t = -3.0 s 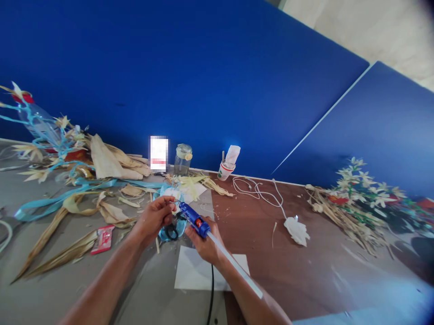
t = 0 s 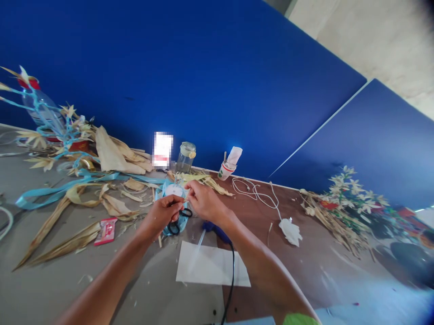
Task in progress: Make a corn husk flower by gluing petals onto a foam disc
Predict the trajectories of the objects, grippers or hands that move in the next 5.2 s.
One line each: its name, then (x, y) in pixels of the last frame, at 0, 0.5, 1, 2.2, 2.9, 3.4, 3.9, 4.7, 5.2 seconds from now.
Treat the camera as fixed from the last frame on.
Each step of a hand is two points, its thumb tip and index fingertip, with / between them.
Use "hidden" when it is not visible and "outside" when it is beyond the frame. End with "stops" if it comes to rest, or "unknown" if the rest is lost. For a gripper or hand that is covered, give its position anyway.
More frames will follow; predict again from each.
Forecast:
left hand: (187, 203)/(185, 203) (187, 203)/(184, 205) (184, 199)/(181, 204) (183, 203)/(185, 203) (182, 199)/(183, 205) (177, 200)/(181, 204) (179, 200)/(184, 202) (182, 202)/(184, 205) (182, 203)/(186, 206)
right hand: (191, 195)/(183, 189) (191, 194)/(183, 189) (191, 192)/(187, 188) (184, 200)/(185, 200) (181, 201)/(182, 198) (190, 198)/(188, 194) (189, 196)/(190, 200) (194, 195)/(193, 197) (190, 199)/(192, 201)

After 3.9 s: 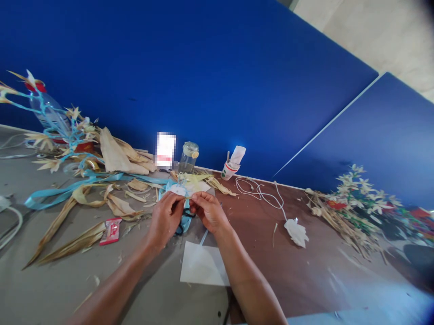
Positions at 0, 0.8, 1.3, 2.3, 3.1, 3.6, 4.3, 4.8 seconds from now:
left hand: (183, 200)/(187, 202) (185, 202)/(188, 205) (185, 203)/(190, 206) (190, 206)/(193, 209) (183, 206)/(189, 204) stops
right hand: (192, 196)/(193, 200) (198, 195)/(197, 197) (194, 200)/(195, 201) (195, 194)/(197, 202) (197, 199)/(198, 202) (196, 201)/(196, 201) (187, 204)/(189, 199) (186, 200)/(189, 201)

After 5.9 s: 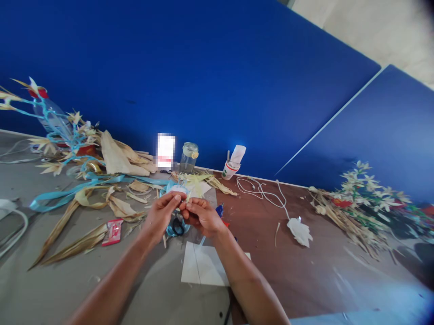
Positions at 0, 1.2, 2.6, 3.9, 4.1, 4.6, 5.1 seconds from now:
left hand: (182, 196)/(185, 196) (183, 199)/(182, 203) (182, 196)/(182, 200) (190, 203)/(188, 204) (190, 203)/(189, 204) (186, 198)/(185, 205) (186, 199)/(185, 206)
right hand: (187, 203)/(182, 208) (181, 204)/(183, 206) (183, 204)/(182, 207) (187, 195)/(188, 199) stops

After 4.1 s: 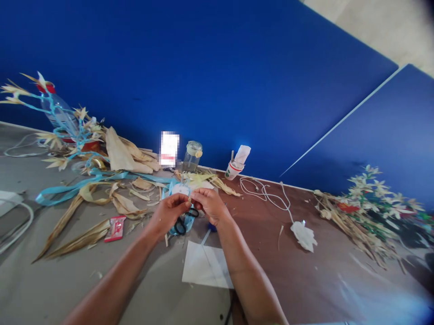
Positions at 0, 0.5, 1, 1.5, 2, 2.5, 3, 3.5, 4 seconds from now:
small corn husk petal: (191, 200) (190, 202) (189, 203) (188, 202) (185, 200) (189, 198) (188, 201) (188, 201) (179, 197)
left hand: (193, 203)/(192, 204) (190, 198)/(188, 204) (189, 198)/(188, 205) (189, 201)/(188, 207) (183, 195)/(183, 199) (182, 191)/(185, 195) (185, 194)/(185, 199) (186, 195)/(184, 201) (178, 191)/(178, 194)
right hand: (191, 195)/(191, 199) (189, 196)/(190, 201) (189, 196)/(191, 202) (188, 198)/(190, 203) (191, 194)/(192, 199) (193, 191)/(195, 196) (191, 192)/(192, 198) (194, 190)/(197, 195) (203, 185)/(205, 189)

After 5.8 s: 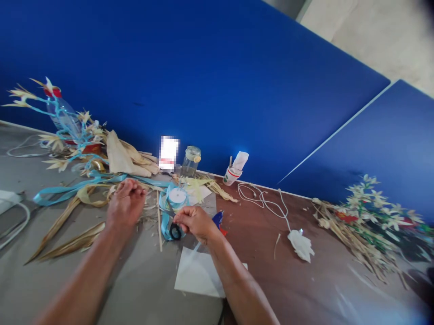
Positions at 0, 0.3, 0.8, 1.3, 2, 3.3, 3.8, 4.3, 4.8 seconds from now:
small corn husk petal: (173, 222) (195, 196) (182, 204) (189, 214) (195, 213) (195, 209) (194, 208) (191, 206) (197, 210)
left hand: (149, 183)/(145, 189) (175, 194)/(173, 194) (183, 199)/(183, 198) (188, 210)/(187, 212) (193, 210)/(191, 214) (196, 211)/(193, 213) (193, 203)/(189, 208) (192, 201)/(190, 206) (196, 208)/(194, 210)
right hand: (174, 209)/(176, 215) (197, 191)/(195, 196) (177, 208)/(178, 215) (201, 221)/(194, 220) (205, 215)/(200, 218) (197, 206)/(198, 210) (197, 208)/(199, 213) (202, 205)/(204, 210) (200, 210)/(201, 215)

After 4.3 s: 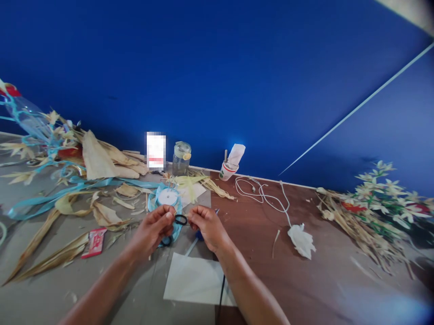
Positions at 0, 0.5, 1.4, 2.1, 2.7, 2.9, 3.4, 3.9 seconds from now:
small corn husk petal: (174, 217) (183, 219) (192, 219) (185, 221) (184, 222) stops
left hand: (174, 212)/(173, 216) (180, 219)/(180, 218) (178, 221)/(175, 225) (185, 221)/(181, 225) (184, 221)/(180, 226) (185, 221)/(181, 227) (184, 221)/(181, 228) (181, 220)/(178, 225)
right hand: (187, 215)/(189, 219) (186, 219)/(187, 224) (194, 215)/(195, 219) (182, 222)/(185, 224) (185, 224)/(185, 223) (187, 223)/(187, 221) (187, 220)/(190, 222) (187, 213)/(189, 219)

